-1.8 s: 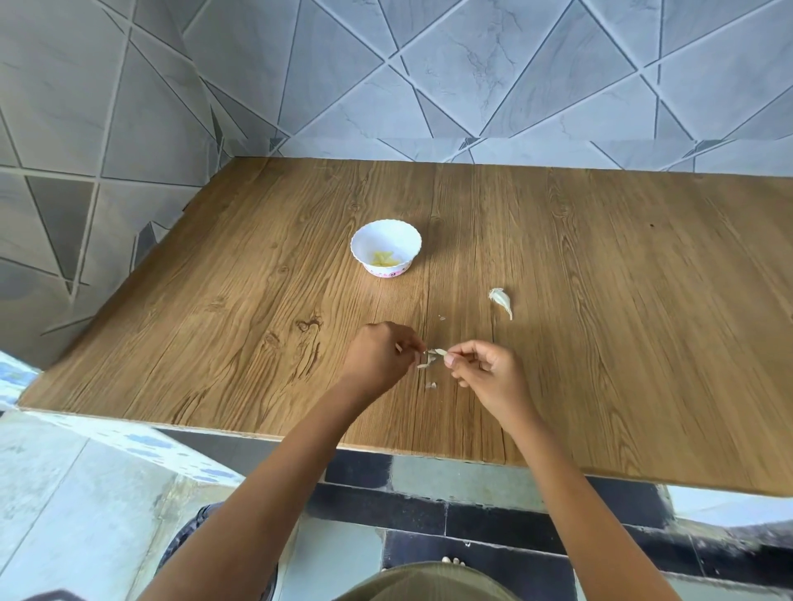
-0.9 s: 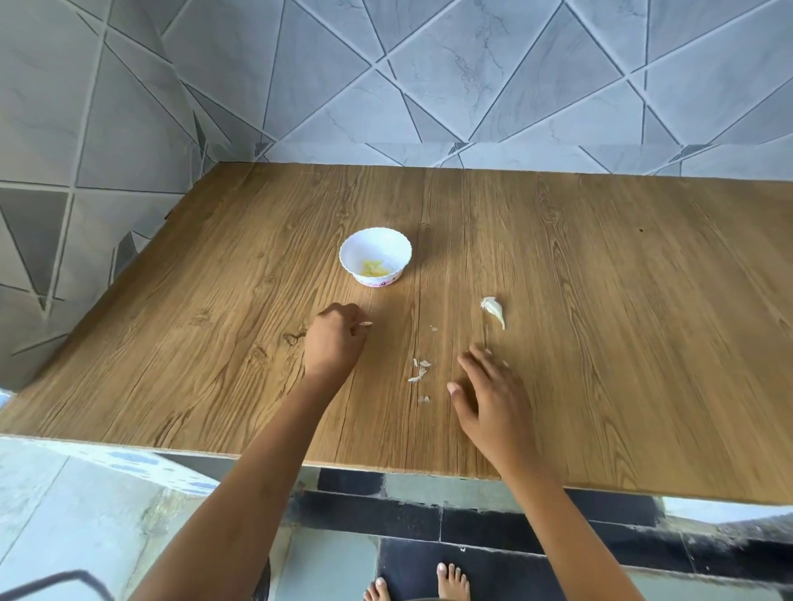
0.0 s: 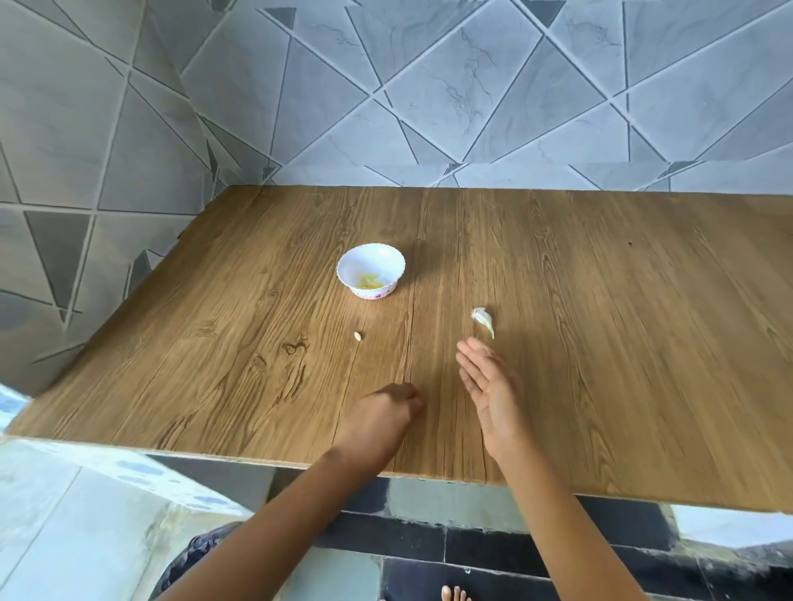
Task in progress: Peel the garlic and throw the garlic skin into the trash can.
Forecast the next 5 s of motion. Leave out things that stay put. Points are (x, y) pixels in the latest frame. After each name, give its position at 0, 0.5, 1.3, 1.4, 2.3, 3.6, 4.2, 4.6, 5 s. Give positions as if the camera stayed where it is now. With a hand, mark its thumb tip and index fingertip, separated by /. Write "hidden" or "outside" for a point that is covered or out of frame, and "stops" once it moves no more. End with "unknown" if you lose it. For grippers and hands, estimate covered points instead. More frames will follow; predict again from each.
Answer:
bits of papery garlic skin: hidden hidden (485, 394) (484, 394) (470, 383) (477, 382) (366, 397) (147, 525) (116, 583)
left hand: (399, 418)/(415, 408) (453, 374)/(476, 372) (415, 390)/(412, 391) (424, 397)/(416, 396) (463, 363)/(465, 359) (470, 369)/(467, 361) (281, 401)/(286, 386) outside/(47, 584) outside
right hand: (472, 352)/(463, 338) (466, 355)/(440, 348) (486, 357)/(460, 344) (486, 357)/(460, 343) (471, 349)/(452, 339) (476, 344)/(456, 333) (351, 361)/(322, 358) (119, 498)/(60, 520) (101, 563)/(69, 581)

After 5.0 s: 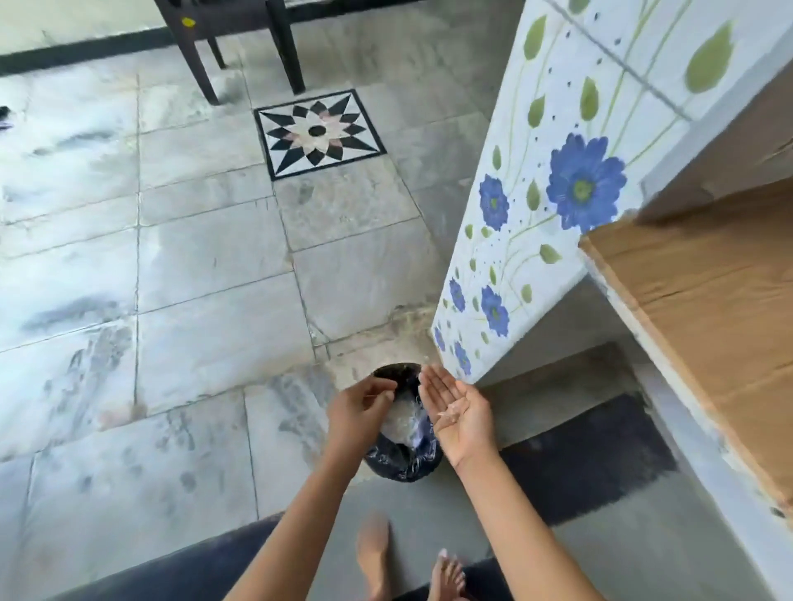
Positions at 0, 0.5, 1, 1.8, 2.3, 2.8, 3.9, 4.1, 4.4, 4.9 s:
bits of papery garlic skin: (449, 414) (426, 408) hidden hidden hidden hidden hidden hidden hidden hidden
left hand: (387, 394)/(398, 388) (388, 408)/(393, 404) (400, 396)/(406, 384) (415, 411)/(417, 398) (411, 395)/(402, 363) outside outside outside unknown
right hand: (452, 383)/(431, 369) (425, 391)/(410, 387) (427, 391)/(413, 396) (431, 384)/(420, 393) (447, 400)/(458, 377) outside outside outside unknown

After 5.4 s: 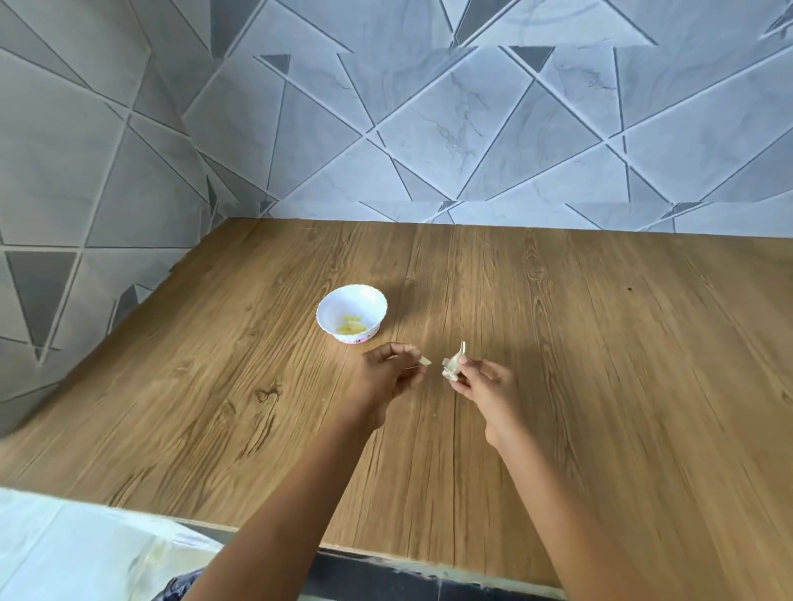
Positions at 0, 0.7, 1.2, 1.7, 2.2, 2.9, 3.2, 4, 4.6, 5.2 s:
small garlic clove: (425, 361) hidden hidden (385, 420) (379, 431) (377, 422) (373, 425) (383, 413) (378, 421) (378, 421)
left hand: (418, 356)/(418, 356) (383, 439)/(370, 441) (382, 437)/(370, 438) (373, 419)/(375, 426) (370, 426)/(370, 440) (368, 418)/(361, 427) (365, 422)/(366, 430) (358, 418)/(362, 424) (367, 422)/(374, 421) (365, 421)/(371, 420)
right hand: (458, 357)/(451, 362) (410, 441)/(413, 415) (408, 442)/(416, 420) (381, 426)/(376, 427) (389, 428)/(386, 439) (382, 428)/(388, 441) (371, 426)/(368, 423) (386, 417)/(380, 413) (378, 421)/(372, 430) (378, 428)/(380, 421)

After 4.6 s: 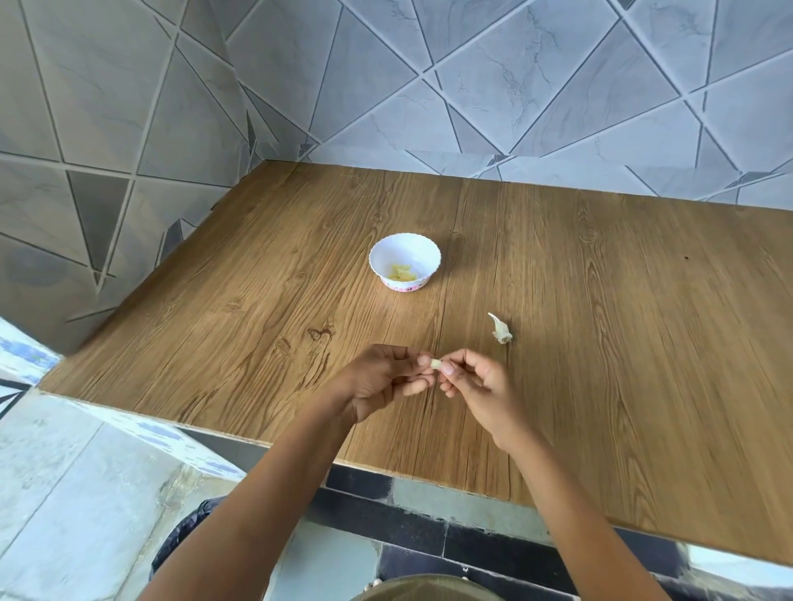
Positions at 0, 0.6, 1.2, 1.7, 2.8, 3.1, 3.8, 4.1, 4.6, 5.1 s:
small garlic clove: (436, 364) (433, 365) (430, 368) (424, 366) (361, 318) stops
bits of papery garlic skin: hidden hidden (429, 391) (429, 391) (429, 391) (429, 391) (430, 390) (449, 392) (485, 397) (503, 407)
left hand: (429, 363)/(436, 363) (426, 363)/(431, 362) (423, 365)/(425, 361) (421, 362)/(422, 361) (351, 320)/(354, 319) (351, 342)/(376, 332) (421, 377)/(443, 366) (425, 414)/(436, 414) (485, 389)/(506, 392) (411, 355)/(442, 354)
right hand: (439, 364)/(433, 371) (436, 371)/(438, 365) (444, 368)/(444, 364) (425, 371)/(428, 366) (448, 395)/(465, 373) (446, 393)/(463, 372) (477, 381)/(479, 353) (497, 363)/(486, 345) (495, 359)/(471, 349) (517, 367)/(490, 349)

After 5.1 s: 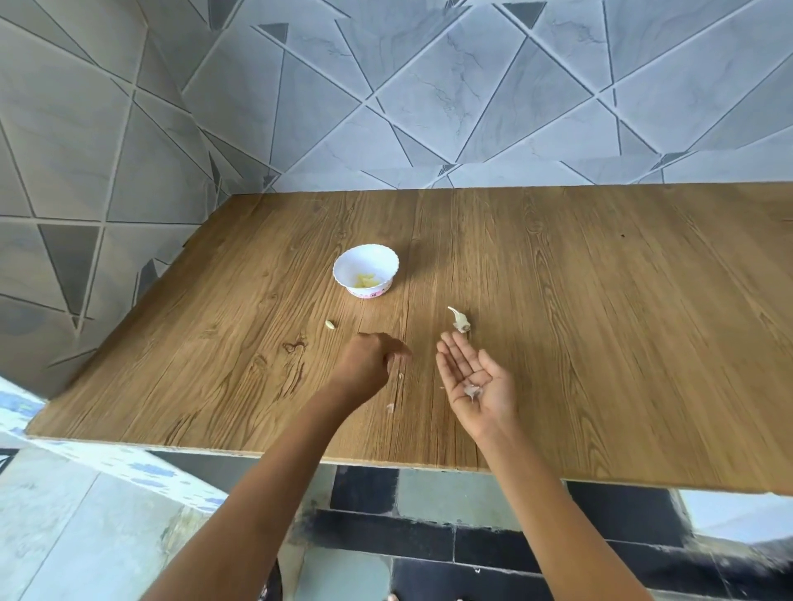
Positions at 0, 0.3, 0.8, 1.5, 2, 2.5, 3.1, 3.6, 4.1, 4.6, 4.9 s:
bits of papery garlic skin: (472, 392) (480, 396) (472, 401) (498, 395) (507, 396) (491, 398) (498, 399) (497, 393) (332, 422) (157, 556) (204, 568)
left hand: (377, 353)/(406, 348) (379, 388)/(410, 384) (398, 397)/(404, 398) (427, 366)/(443, 369) (443, 389)/(455, 381) (459, 369)/(477, 366) (455, 384)/(452, 382) (423, 338)/(420, 339) (238, 440)/(241, 422) outside outside
right hand: (474, 350)/(447, 336) (480, 354)/(453, 341) (473, 360)/(446, 347) (504, 356)/(479, 339) (514, 354)/(490, 337) (500, 358)/(479, 342) (507, 358)/(482, 339) (504, 350)/(479, 332) (293, 381)/(275, 381) (103, 538)/(53, 554) (167, 556)/(134, 572)

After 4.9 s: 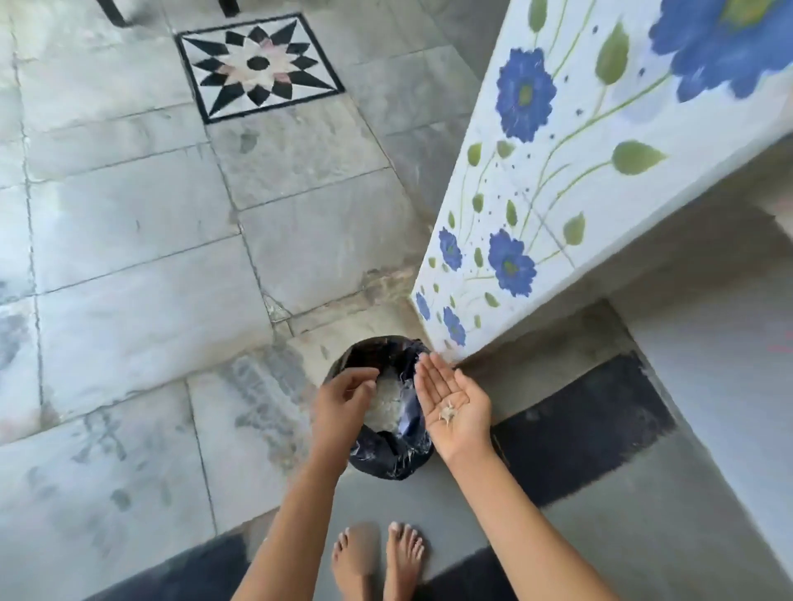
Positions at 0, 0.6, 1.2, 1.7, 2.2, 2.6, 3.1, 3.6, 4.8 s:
left hand: (369, 385)/(380, 376) (414, 400)/(416, 383) (408, 392)/(411, 374) (391, 372)/(383, 345) unknown
right hand: (452, 375)/(429, 360) (424, 367)/(400, 374) (407, 365)/(388, 377) (437, 363)/(443, 345) unknown

